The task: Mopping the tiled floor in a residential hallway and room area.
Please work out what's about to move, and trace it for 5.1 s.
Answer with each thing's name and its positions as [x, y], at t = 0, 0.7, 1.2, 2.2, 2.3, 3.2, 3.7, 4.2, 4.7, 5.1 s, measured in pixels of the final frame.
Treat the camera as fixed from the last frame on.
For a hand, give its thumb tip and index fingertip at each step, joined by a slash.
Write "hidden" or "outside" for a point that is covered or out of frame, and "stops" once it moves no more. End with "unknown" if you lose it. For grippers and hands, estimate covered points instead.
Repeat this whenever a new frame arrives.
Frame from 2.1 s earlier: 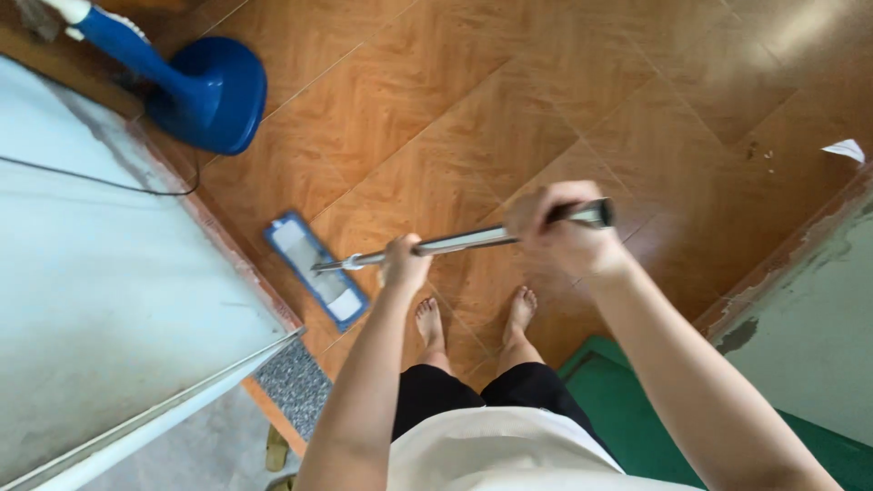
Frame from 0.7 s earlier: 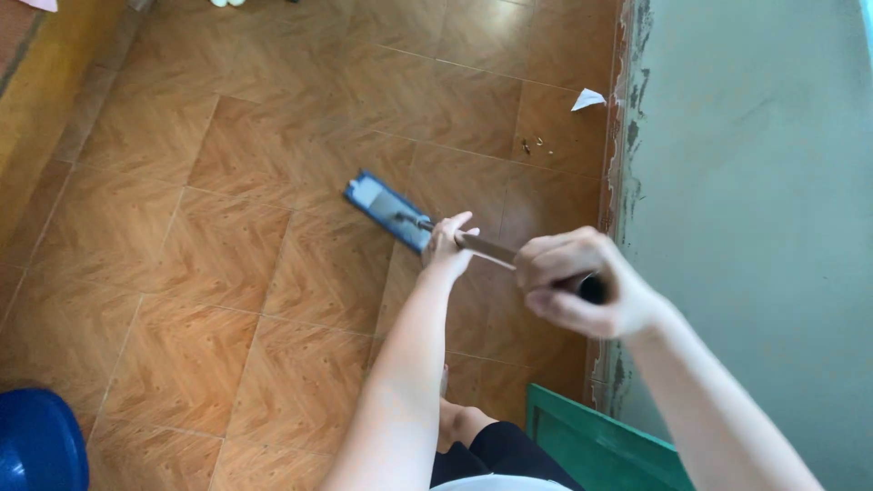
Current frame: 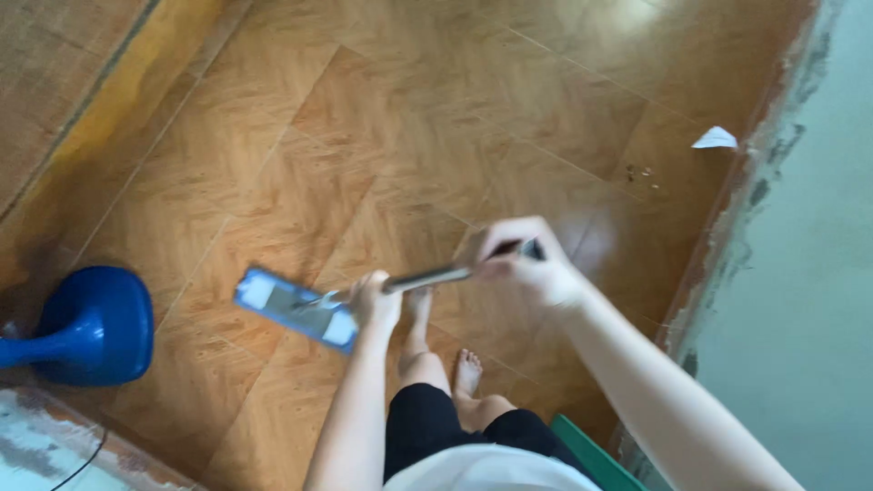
flat mop with blue head and metal handle: [297, 308] [368, 211] [520, 143] [291, 214] [314, 206] [529, 75] [446, 43] outside [812, 74] [822, 230]
white paper scrap: [716, 139] [716, 139] [716, 139] [716, 139] [716, 139] [716, 139] [716, 139] [716, 139] [716, 139] [809, 262]
left hand: [396, 279]/[390, 281] [478, 232]/[479, 227] [575, 229]/[564, 223] [377, 225]/[370, 223] [405, 213]/[396, 208] [607, 167]/[599, 164] [490, 128]/[483, 124] [608, 103]/[609, 102] [713, 197]/[728, 185] [705, 332]/[712, 329]
right hand: [486, 270]/[482, 272] [589, 211]/[578, 209] [619, 283]/[600, 275] [456, 225]/[447, 228] [492, 218]/[491, 219] [763, 156]/[750, 150] [624, 63]/[619, 61] [790, 52]/[791, 44] [835, 178]/[835, 176] outside/[859, 393]

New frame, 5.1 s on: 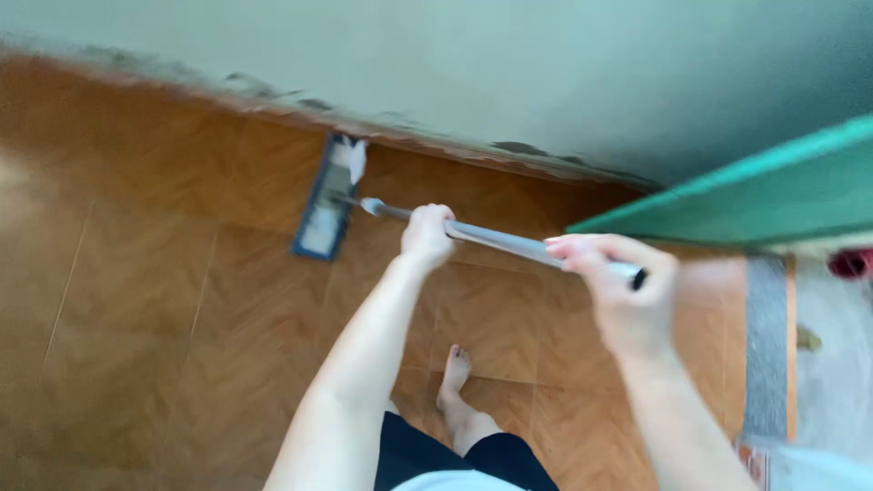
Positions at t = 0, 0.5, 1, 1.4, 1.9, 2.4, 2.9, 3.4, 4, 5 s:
flat mop with blue head and metal handle: [330, 196] [578, 257] [434, 170] [333, 138] [506, 187] [556, 174] [344, 126] [268, 97] [575, 255] [524, 138]
white paper scrap: [355, 160] [580, 264] stops
left hand: [459, 231]/[453, 223] [688, 331]/[681, 325] [527, 242]/[522, 239] [394, 207]/[399, 199] [590, 272]/[599, 268] [637, 274]/[643, 279] [450, 210]/[456, 210] [343, 183]/[351, 164] [643, 299]/[650, 291] [623, 237]/[620, 233]
right hand: [583, 248]/[564, 251] outside [726, 261]/[700, 290] [513, 216]/[505, 237] [857, 339]/[826, 351] outside/[847, 383] [606, 229]/[596, 249] [449, 178]/[447, 193] outside [862, 276]/[837, 293]

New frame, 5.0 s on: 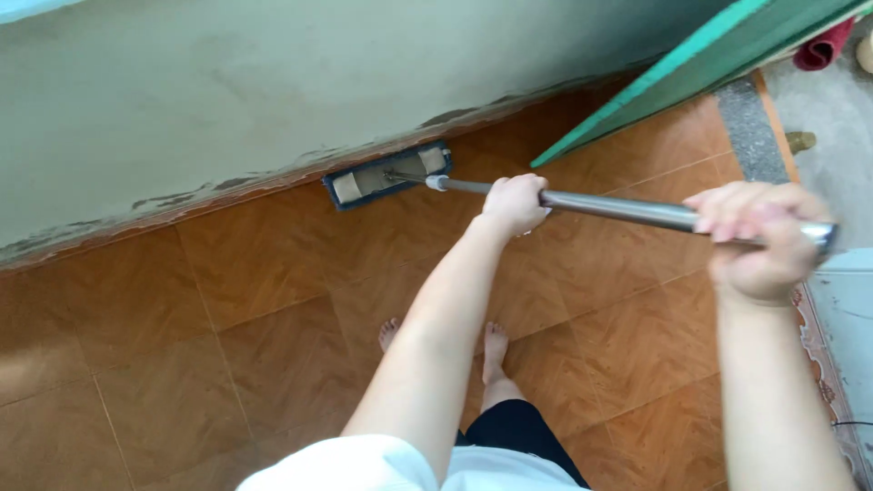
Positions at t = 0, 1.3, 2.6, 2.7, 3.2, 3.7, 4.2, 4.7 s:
flat mop with blue head and metal handle: [389, 176] [425, 169] outside outside [298, 440] [268, 376] outside outside
left hand: [546, 209]/[541, 204] [538, 222]/[548, 213] [108, 349]/[121, 330] [163, 360]/[164, 346] [443, 383]/[456, 371] [431, 331]/[433, 323] [193, 342]/[175, 337] [99, 411]/[59, 404]
right hand: [771, 216]/[754, 238] [736, 291]/[706, 317] outside [37, 487]/outside outside outside outside outside

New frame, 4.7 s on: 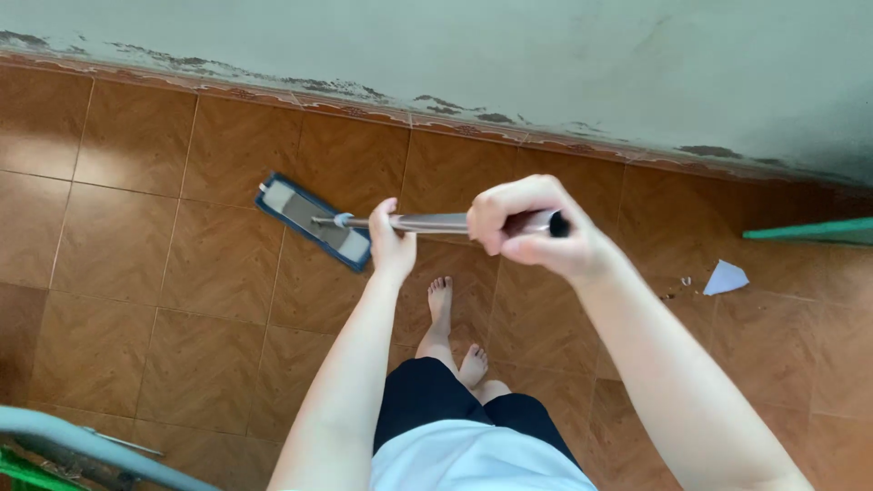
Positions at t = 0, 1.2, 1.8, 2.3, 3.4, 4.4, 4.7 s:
flat mop with blue head and metal handle: [315, 221] [378, 131] [87, 75] [157, 171] [415, 238] outside outside
left hand: [407, 222]/[392, 201] [495, 172]/[493, 157] [268, 146]/[235, 98] [306, 211]/[294, 177] [539, 257]/[548, 255] [150, 111]/[137, 85] [157, 165]/[166, 142]
right hand: [514, 253]/[505, 253] [610, 165]/[611, 160] [220, 120]/[232, 128] [236, 151]/[252, 158] [713, 262]/[703, 242] [114, 63]/[104, 56] [147, 116]/[131, 110]

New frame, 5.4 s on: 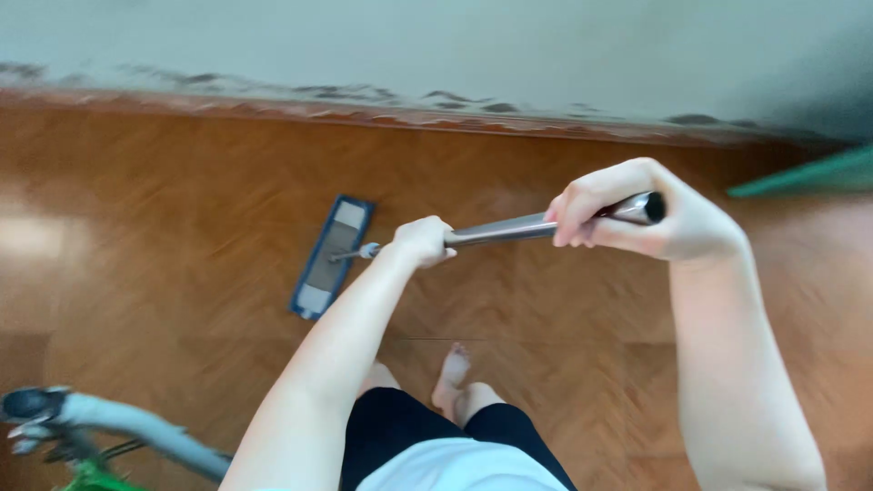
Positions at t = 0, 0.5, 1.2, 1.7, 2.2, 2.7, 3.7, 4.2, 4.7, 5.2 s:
flat mop with blue head and metal handle: [331, 258] [522, 299] [392, 325] [712, 301] [764, 266] [709, 235] [866, 183] outside outside outside
white paper scrap: [713, 226] [713, 226] [713, 226] [713, 226] [713, 226] [713, 226] [713, 226] [713, 226] outside outside
left hand: [451, 255]/[449, 246] [610, 302]/[606, 295] [434, 326]/[437, 299] [730, 317]/[737, 304] [763, 299]/[760, 290] [678, 263]/[678, 259] [854, 255]/[858, 253] [831, 243]/[836, 243] outside outside
right hand: [587, 238]/[573, 237] [839, 398]/[825, 382] [581, 346]/[570, 364] outside outside outside outside outside outside outside

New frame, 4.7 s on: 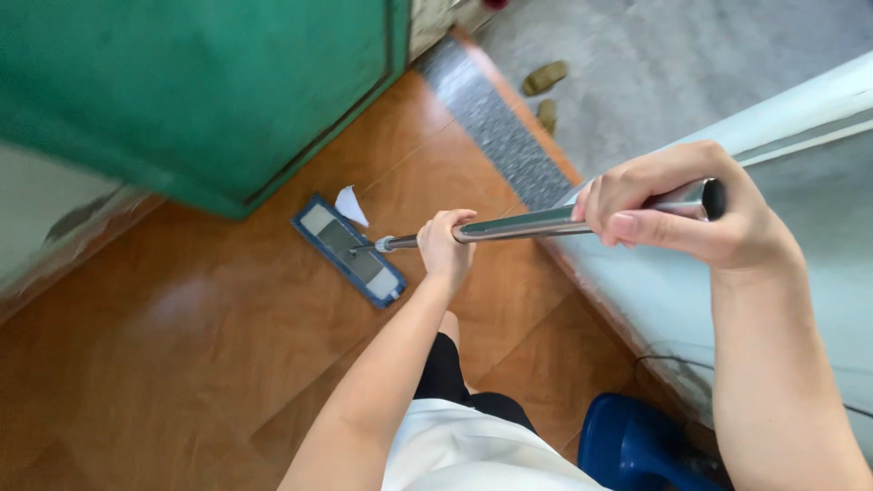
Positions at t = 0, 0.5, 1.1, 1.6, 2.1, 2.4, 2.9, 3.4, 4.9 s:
flat mop with blue head and metal handle: [349, 251] [589, 103] [695, 63] outside outside outside [686, 27] [585, 108] outside
white paper scrap: [351, 206] [562, 82] outside outside outside outside outside hidden hidden
left hand: [471, 230]/[472, 219] [610, 139]/[609, 136] [719, 66]/[712, 66] [710, 26]/[707, 17] [682, 48]/[680, 45] [754, 30]/[745, 24] [694, 60]/[678, 58] [595, 57]/[581, 69] [25, 363]/outside
right hand: [624, 231]/[627, 242] [750, 169]/[756, 166] outside outside outside outside outside outside outside

